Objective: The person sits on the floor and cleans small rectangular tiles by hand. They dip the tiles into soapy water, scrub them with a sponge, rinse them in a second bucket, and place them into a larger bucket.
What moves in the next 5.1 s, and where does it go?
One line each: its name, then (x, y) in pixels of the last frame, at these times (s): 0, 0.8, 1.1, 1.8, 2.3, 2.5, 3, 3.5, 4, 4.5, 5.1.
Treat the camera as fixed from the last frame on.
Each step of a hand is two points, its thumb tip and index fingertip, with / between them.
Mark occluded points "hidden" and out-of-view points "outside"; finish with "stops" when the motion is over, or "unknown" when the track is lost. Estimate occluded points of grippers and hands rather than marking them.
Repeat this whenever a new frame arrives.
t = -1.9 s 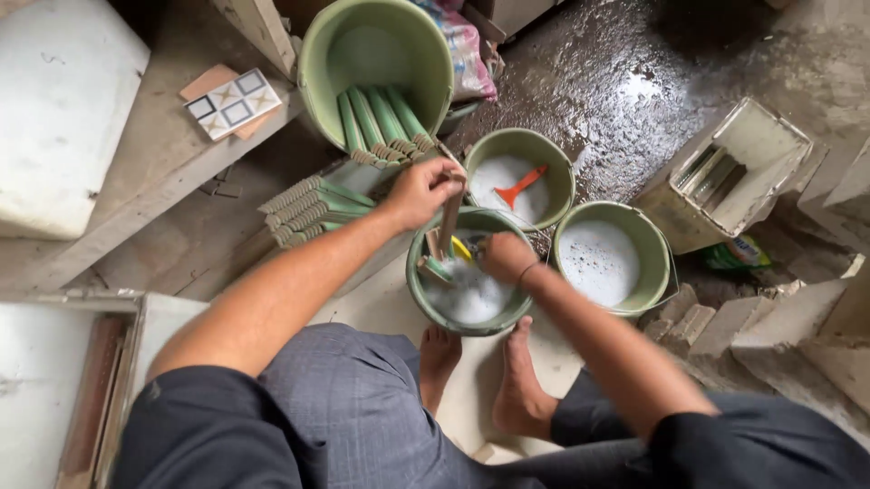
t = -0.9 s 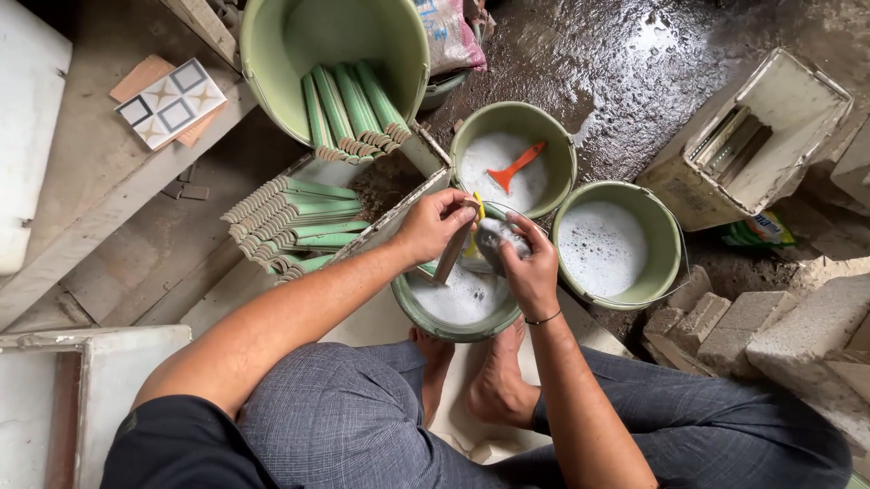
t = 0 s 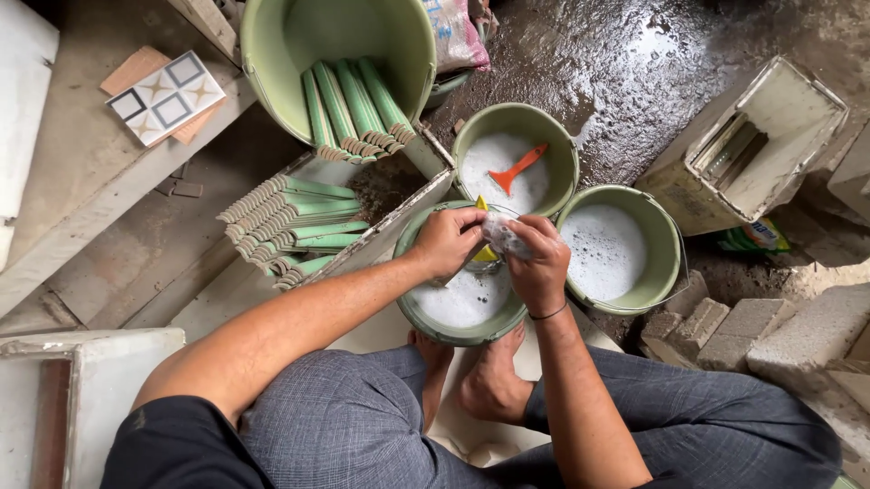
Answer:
gray soapy scrubbing sponge: (502, 234) (491, 240) (475, 265) (487, 244) (482, 257) (487, 239) (486, 226) (478, 270) (487, 214) (492, 232) (498, 229)
left hand: (486, 226)/(497, 218) (479, 212)/(482, 206) (469, 201)/(473, 195) (474, 190)/(475, 188) (471, 188)/(472, 186) (468, 183)/(470, 180) (470, 198)/(471, 195) (452, 190)/(464, 167) (470, 186)/(481, 172) (473, 189)/(471, 181) (475, 203)/(478, 201)
right hand: (503, 237)/(506, 223) (485, 230)/(490, 220) (470, 257)/(474, 248) (478, 234)/(482, 224) (474, 248)/(477, 237) (475, 231)/(481, 220) (476, 218)/(480, 208) (474, 268)/(472, 258) (477, 214)/(480, 196) (478, 229)/(483, 216) (489, 231)/(492, 212)

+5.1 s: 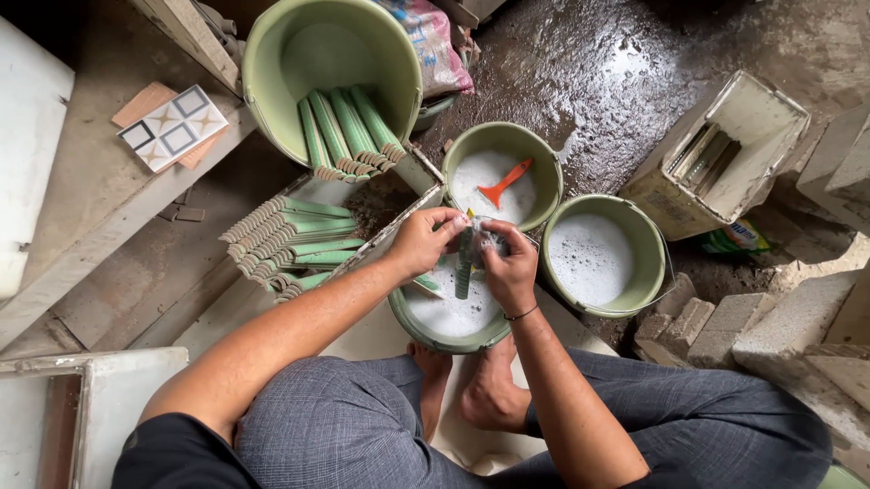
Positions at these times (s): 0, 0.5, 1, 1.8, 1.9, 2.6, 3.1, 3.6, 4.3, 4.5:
green glazed tile strip: (465, 257) (471, 256) (472, 248) (467, 252) (469, 252) (458, 236) (449, 225) (451, 243) (464, 216) (470, 228)
gray soapy scrubbing sponge: (489, 239) (490, 236) (491, 235) (483, 239) (489, 231) (479, 256) (487, 275) (472, 258) (530, 257) (541, 251)
left hand: (466, 215)/(469, 214) (467, 215)/(468, 208) (467, 209)/(470, 204) (466, 206)/(468, 203) (465, 203)/(466, 200) (452, 187)/(456, 182) (424, 174)/(424, 169) (447, 208)/(433, 196) (429, 191)/(417, 186) (435, 219)/(429, 200)
right hand: (481, 242)/(483, 223) (479, 228)/(483, 214) (476, 230)/(481, 218) (469, 236)/(476, 222) (472, 229)/(480, 213) (465, 252)/(475, 233) (475, 276)/(480, 256) (463, 258)/(461, 244) (524, 238)/(536, 231) (538, 233)/(550, 226)

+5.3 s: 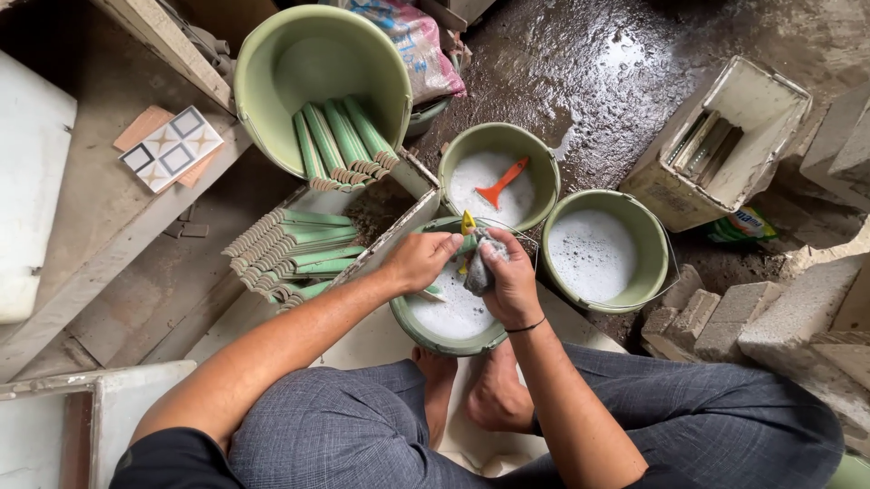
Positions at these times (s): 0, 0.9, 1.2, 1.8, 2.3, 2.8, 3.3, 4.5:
green glazed tile strip: (459, 250) (460, 253) (461, 257) (461, 251) (435, 272) (439, 257) (445, 245) (445, 241)
gray soapy scrubbing sponge: (481, 265) (482, 268) (483, 265) (482, 268) (485, 262) (508, 244) (456, 249) (457, 246)
left hand: (462, 235)/(451, 261) (464, 236)/(457, 262) (463, 242)/(452, 267) (459, 235)/(465, 257) (453, 237)/(459, 253) (451, 245)/(462, 248) (436, 250)/(451, 238) (438, 254)/(449, 235)
right hand: (484, 247)/(490, 230) (481, 244)/(482, 240) (484, 238)/(485, 234) (481, 238)/(482, 237) (494, 231)/(495, 231) (490, 236)/(499, 224) (449, 249)/(454, 237) (452, 243)/(455, 241)

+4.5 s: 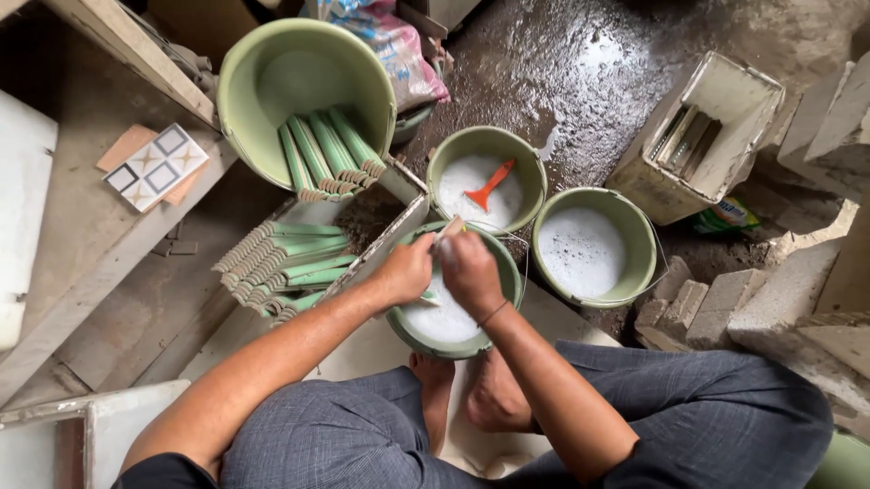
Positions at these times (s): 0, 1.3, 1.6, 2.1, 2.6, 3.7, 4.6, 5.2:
green glazed tile strip: (435, 246) (433, 252) (434, 249) (433, 248) (428, 262) (424, 260) (472, 204) (572, 197)
gray soapy scrubbing sponge: (447, 250) (462, 232) (464, 230) (462, 234) (471, 219) (468, 249) (545, 236) (580, 231)
left hand: (429, 259)/(439, 240) (430, 261)/(438, 244) (429, 256)/(436, 238) (426, 255)/(434, 240) (432, 232)/(446, 230) (435, 233)/(445, 237) (493, 190)/(491, 184) (584, 198)/(585, 191)
right hand: (442, 247)/(445, 245) (453, 232)/(458, 223) (458, 233)/(465, 223) (459, 234)/(460, 227) (467, 220)/(464, 206) (465, 249)/(465, 231) (669, 138)/(664, 144) (572, 231)/(572, 235)

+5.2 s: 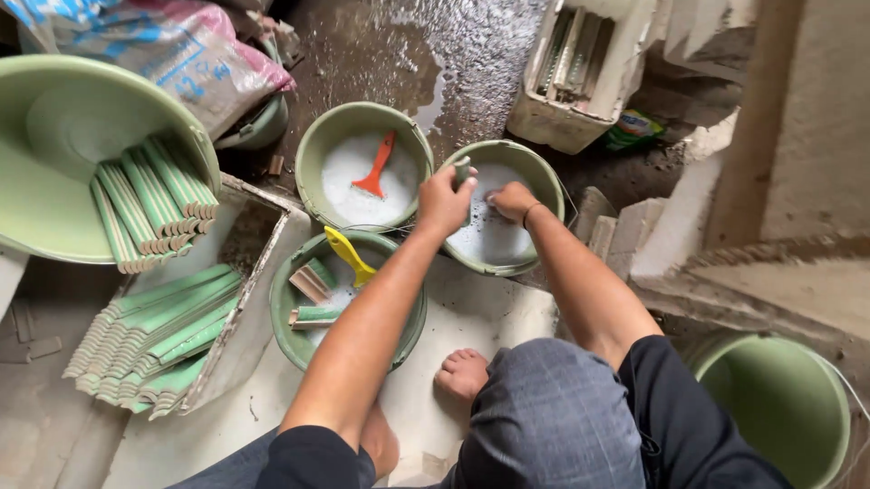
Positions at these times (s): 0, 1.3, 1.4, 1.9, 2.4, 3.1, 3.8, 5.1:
green glazed tile strip: (461, 179) (477, 199) (477, 196) (490, 202) (485, 190) (496, 180) (512, 165) (484, 224)
gray soapy scrubbing sponge: (492, 202) hidden hidden (510, 209) (505, 207) hidden hidden (515, 187)
left hand: (472, 179)/(474, 170) (488, 200)/(484, 191) (487, 197)/(482, 189) (497, 206)/(498, 198) (490, 189)/(490, 181) (505, 196)/(507, 194) (539, 140)/(543, 133) (487, 230)/(484, 224)
right hand: (483, 205)/(486, 207) (505, 213)/(510, 215) (509, 209)/(507, 213) (502, 164)/(494, 167) (497, 205)/(502, 205) (512, 157)/(500, 165) (566, 113)/(568, 117) (514, 198)/(522, 193)

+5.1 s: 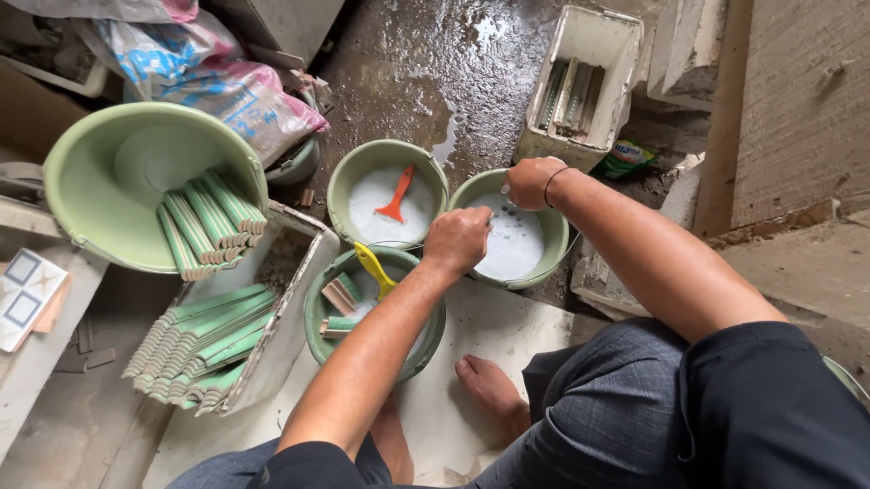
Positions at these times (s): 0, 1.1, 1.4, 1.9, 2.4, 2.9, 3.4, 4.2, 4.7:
green glazed tile strip: (485, 228) (157, 221) (168, 238) (216, 218) (215, 215) (220, 209) stops
gray soapy scrubbing sponge: (508, 190) (514, 203) (516, 203) (515, 203) (516, 203) (510, 214) (463, 263) (396, 333) (370, 287)
green glazed tile strip: (339, 326) (339, 326) (339, 326) (339, 326) (339, 326) (339, 326) (379, 341) (346, 321) (349, 313)
left hand: (486, 227)/(483, 223) (115, 224)/(101, 230) (168, 246)/(157, 248) (249, 251)/(217, 229) (253, 247)/(224, 236) (248, 226)/(217, 223) (377, 339)/(372, 342) (337, 330)/(331, 318) (337, 294)/(334, 288)
right hand: (508, 199)/(515, 196) (511, 207)/(503, 202) (514, 207)/(505, 203) (513, 210)/(505, 206) (516, 210)/(508, 206) (509, 220)/(503, 212) (436, 278)/(448, 277) (385, 329)/(392, 328) (379, 291)/(374, 284)

